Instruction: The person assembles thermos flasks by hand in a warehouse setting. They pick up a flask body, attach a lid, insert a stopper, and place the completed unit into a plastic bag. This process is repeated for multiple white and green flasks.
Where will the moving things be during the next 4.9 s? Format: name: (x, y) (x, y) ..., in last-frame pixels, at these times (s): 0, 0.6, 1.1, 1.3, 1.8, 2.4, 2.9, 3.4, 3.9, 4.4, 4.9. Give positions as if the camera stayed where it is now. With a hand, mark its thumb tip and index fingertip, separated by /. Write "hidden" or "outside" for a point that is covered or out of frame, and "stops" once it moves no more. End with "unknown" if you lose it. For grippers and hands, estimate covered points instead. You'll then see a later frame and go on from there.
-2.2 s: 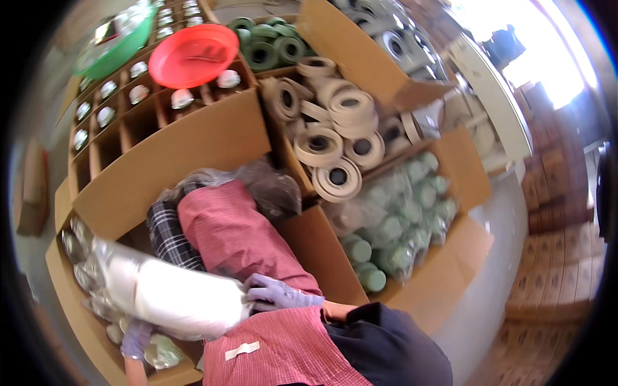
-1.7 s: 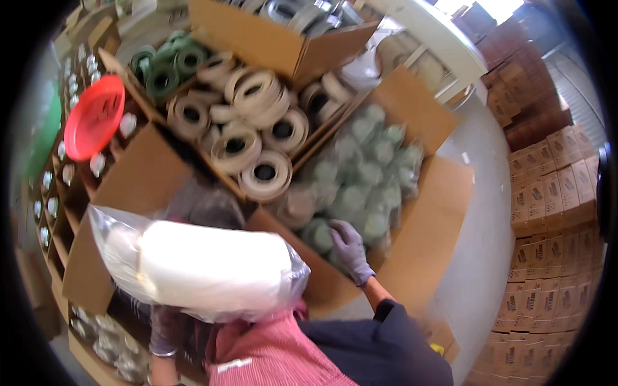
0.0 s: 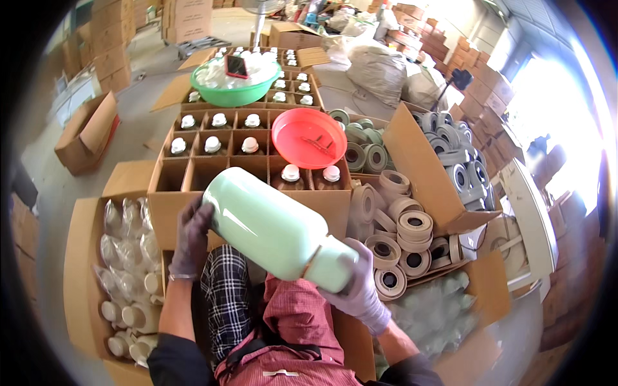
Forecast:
mint green thermos body with handle: (266, 224) (268, 310) (269, 300) (264, 302) (264, 302) (221, 322) (215, 285) (211, 276) (266, 312) (274, 307) (276, 304)
mint green cup lid: (333, 264) (297, 148) (305, 148) stops
silver glass flask liner with white stopper: (250, 148) (250, 148) (249, 148) (235, 129) (222, 204) (256, 317) (250, 257) (273, 284) (263, 287) (274, 289) (273, 289)
left hand: (203, 208)/(212, 199) (246, 311)/(256, 301) (237, 255)/(255, 256) (204, 204)/(215, 192) (207, 183)/(207, 159) (214, 342)/(198, 321) (223, 319)/(209, 299) (190, 276)/(186, 254) (258, 294)/(258, 278) (272, 307)/(263, 286) (268, 296)/(268, 277)
right hand: (328, 282)/(332, 264) (291, 172)/(294, 141) (245, 154)/(246, 142) (238, 114)/(244, 96) (280, 262)/(284, 228) (263, 330)/(237, 277) (235, 287)/(242, 228) (255, 315)/(271, 248) (340, 292)/(344, 288) (360, 195)/(364, 189) (342, 161)/(340, 151)

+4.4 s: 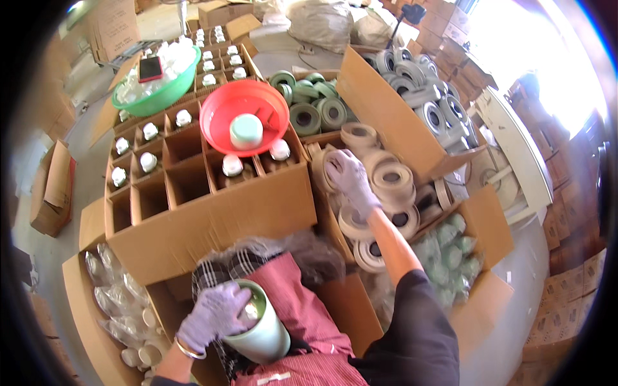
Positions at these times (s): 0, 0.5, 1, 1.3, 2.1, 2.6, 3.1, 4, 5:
mint green thermos body with handle: (256, 328) (254, 330) (251, 331) (251, 331) (250, 341) (276, 343) (282, 345) (263, 315) (242, 305)
round green thermos base cap: hidden (308, 120) (203, 186) (243, 241) (244, 296) (324, 318) (332, 321) (325, 293) (303, 279)
left hand: (259, 320)/(245, 298) (252, 308)/(247, 287) (176, 223)/(192, 196) (261, 300)/(254, 258) (246, 326)/(240, 297) (250, 305)/(230, 289) (253, 319)/(263, 318) (251, 330)/(252, 322) (218, 309)/(219, 303)
right hand: (326, 167)/(330, 158) (303, 128)/(299, 116) (222, 216)/(208, 179) (226, 241)/(211, 235) (243, 283)/(232, 276) (300, 321)/(291, 298) (331, 327)/(311, 294) (319, 252)/(294, 262) (295, 244)/(277, 242)

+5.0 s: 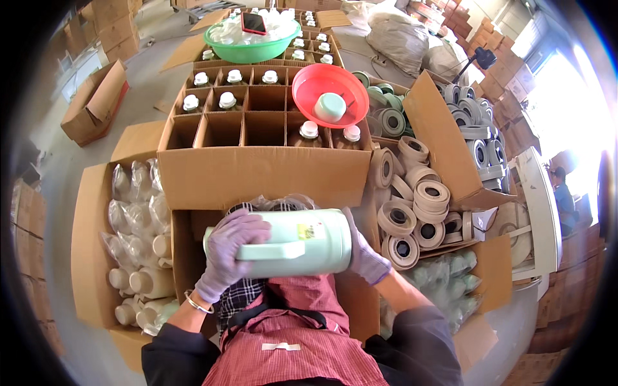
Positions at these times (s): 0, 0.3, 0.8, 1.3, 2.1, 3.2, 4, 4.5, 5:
mint green thermos body with handle: (288, 243) (272, 238) (198, 134) (225, 126) (227, 254) (227, 242) (233, 225) (229, 224) (261, 249)
mint green cup lid: (330, 107) (330, 107) (331, 112) (289, 196) hidden hidden hidden hidden (226, 182)
round green thermos base cap: (345, 240) (320, 213) (176, 94) (194, 83) (255, 237) (271, 230) (283, 230) (274, 223) hidden
red T-handle pronged wrench: hidden (337, 93) (337, 93) (337, 93) (333, 95) (294, 221) (302, 234) (282, 206) (333, 100)
left hand: (262, 241)/(265, 235) (227, 227)/(236, 226) (208, 190)/(203, 170) (226, 180)/(235, 160) (192, 247)/(201, 249) (183, 231)/(188, 229) (183, 202)/(187, 201) (178, 206)/(188, 209) (255, 236)/(257, 231)
right hand: (343, 212)/(324, 207) (320, 251)/(297, 193) (338, 120)/(321, 99) (301, 199)/(293, 188) (328, 106)/(331, 103) (290, 217)/(285, 225) (297, 226)/(292, 234) (282, 225)/(278, 218) (338, 110)/(345, 105)

